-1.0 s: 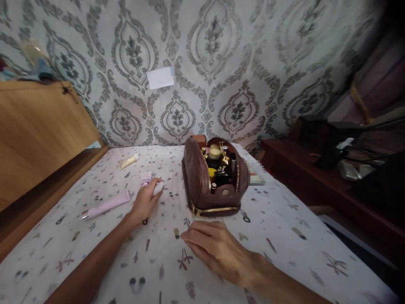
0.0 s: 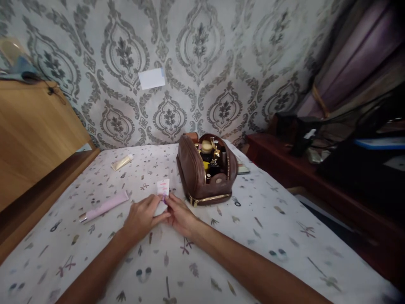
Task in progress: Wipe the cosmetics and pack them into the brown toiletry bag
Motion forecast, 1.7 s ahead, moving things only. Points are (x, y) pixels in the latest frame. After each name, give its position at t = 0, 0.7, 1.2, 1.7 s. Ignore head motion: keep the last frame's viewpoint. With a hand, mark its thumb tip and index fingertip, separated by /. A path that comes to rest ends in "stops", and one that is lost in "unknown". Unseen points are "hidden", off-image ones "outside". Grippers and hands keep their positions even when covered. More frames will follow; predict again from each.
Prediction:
white and purple printed tube: (163, 190) (156, 214) (149, 210) (149, 203)
crumpled white wipe: (159, 209) (145, 210) (140, 202) (145, 200)
left hand: (164, 206)/(161, 198) (146, 185)/(148, 191) (136, 182)/(142, 194) (142, 179)/(149, 192)
right hand: (161, 192)/(161, 195) (158, 214)/(155, 211) (162, 212)/(152, 213) (159, 214)/(155, 207)

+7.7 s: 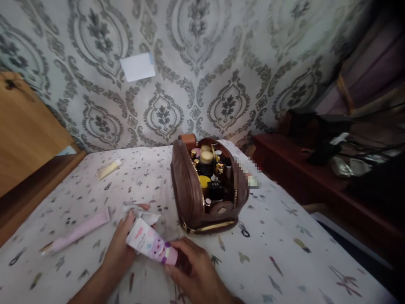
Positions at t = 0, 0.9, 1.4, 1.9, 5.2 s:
white and purple printed tube: (151, 242) (145, 235) (131, 216) (133, 235) hidden
crumpled white wipe: (140, 215) (124, 236) (109, 211) (111, 227) hidden
left hand: (136, 206)/(145, 208) (128, 214)/(142, 214) (118, 200)/(124, 206) (120, 213)/(128, 214) unknown
right hand: (169, 266)/(165, 255) (151, 237)/(159, 220) (135, 215)/(145, 204) (141, 244)/(146, 231) (197, 148)/(192, 154)

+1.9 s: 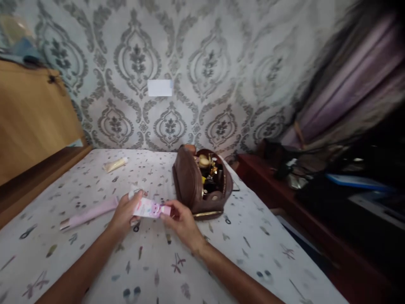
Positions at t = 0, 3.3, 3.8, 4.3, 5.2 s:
white and purple printed tube: (152, 209) hidden (203, 152) hidden hidden
long pink tube with silver cap: (90, 215) (90, 215) (90, 215) (90, 215) (101, 204)
crumpled white wipe: (135, 203) hidden hidden (153, 201) (148, 209)
right hand: (160, 215)/(161, 209) (198, 155)/(194, 159) (205, 145)/(209, 151) (162, 239)/(171, 244) (145, 232)/(142, 235)

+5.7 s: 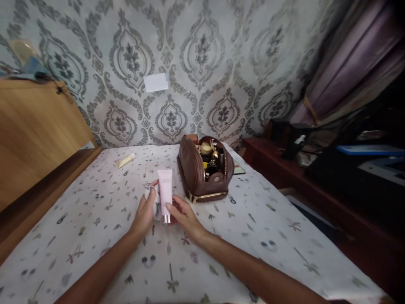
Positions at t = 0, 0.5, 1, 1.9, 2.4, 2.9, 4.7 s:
long pink tube with silver cap: (166, 194) (161, 204) (163, 204) (166, 202) (158, 214) (165, 195) (245, 154)
crumpled white wipe: (153, 197) (152, 184) (146, 185) (152, 190) (152, 188) (160, 192) hidden
left hand: (156, 186)/(159, 186) (149, 175)/(158, 184) (155, 176)/(155, 180) (152, 180)/(152, 174) (160, 184)/(157, 181) (164, 185)/(166, 181) unknown
right hand: (165, 203)/(161, 202) (163, 211)/(160, 202) (164, 213)/(164, 201) (170, 209)/(166, 192) (166, 211)/(164, 200) (172, 208)/(171, 190) (265, 143)/(267, 149)

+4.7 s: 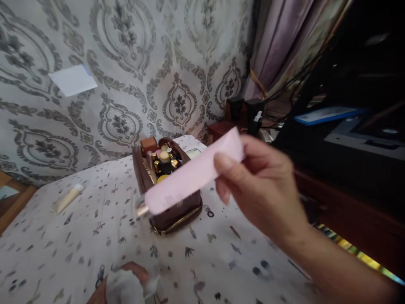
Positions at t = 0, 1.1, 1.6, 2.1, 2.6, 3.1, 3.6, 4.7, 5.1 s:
long pink tube with silver cap: (192, 174) (157, 171) (155, 172) (149, 166) (130, 174) (144, 167) (146, 167) hidden hidden
cream tube with white cap: (69, 198) (69, 198) (69, 198) (69, 198) (69, 198) (69, 198) (69, 198) (68, 198) (106, 229)
crumpled white wipe: hidden hidden hidden (135, 282) (84, 261) (71, 262) (69, 263) hidden hidden
right hand: (210, 157)/(216, 167) (153, 164)/(162, 171) (154, 165)/(145, 164) (152, 149)/(149, 157) (110, 251)/(127, 262) (152, 161)/(153, 171) (152, 159)/(153, 171) (112, 293)/(116, 297) (112, 260)/(116, 226)

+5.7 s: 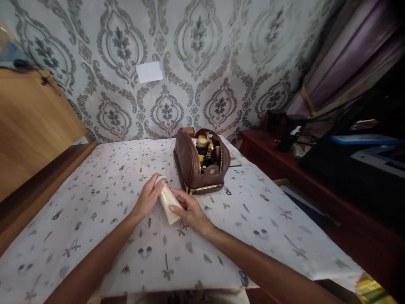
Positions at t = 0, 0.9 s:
cream tube with white cap: (168, 202) (164, 194)
left hand: (166, 179)/(168, 182) (157, 179)/(157, 173)
right hand: (168, 207)/(167, 189) (166, 208)/(163, 199)

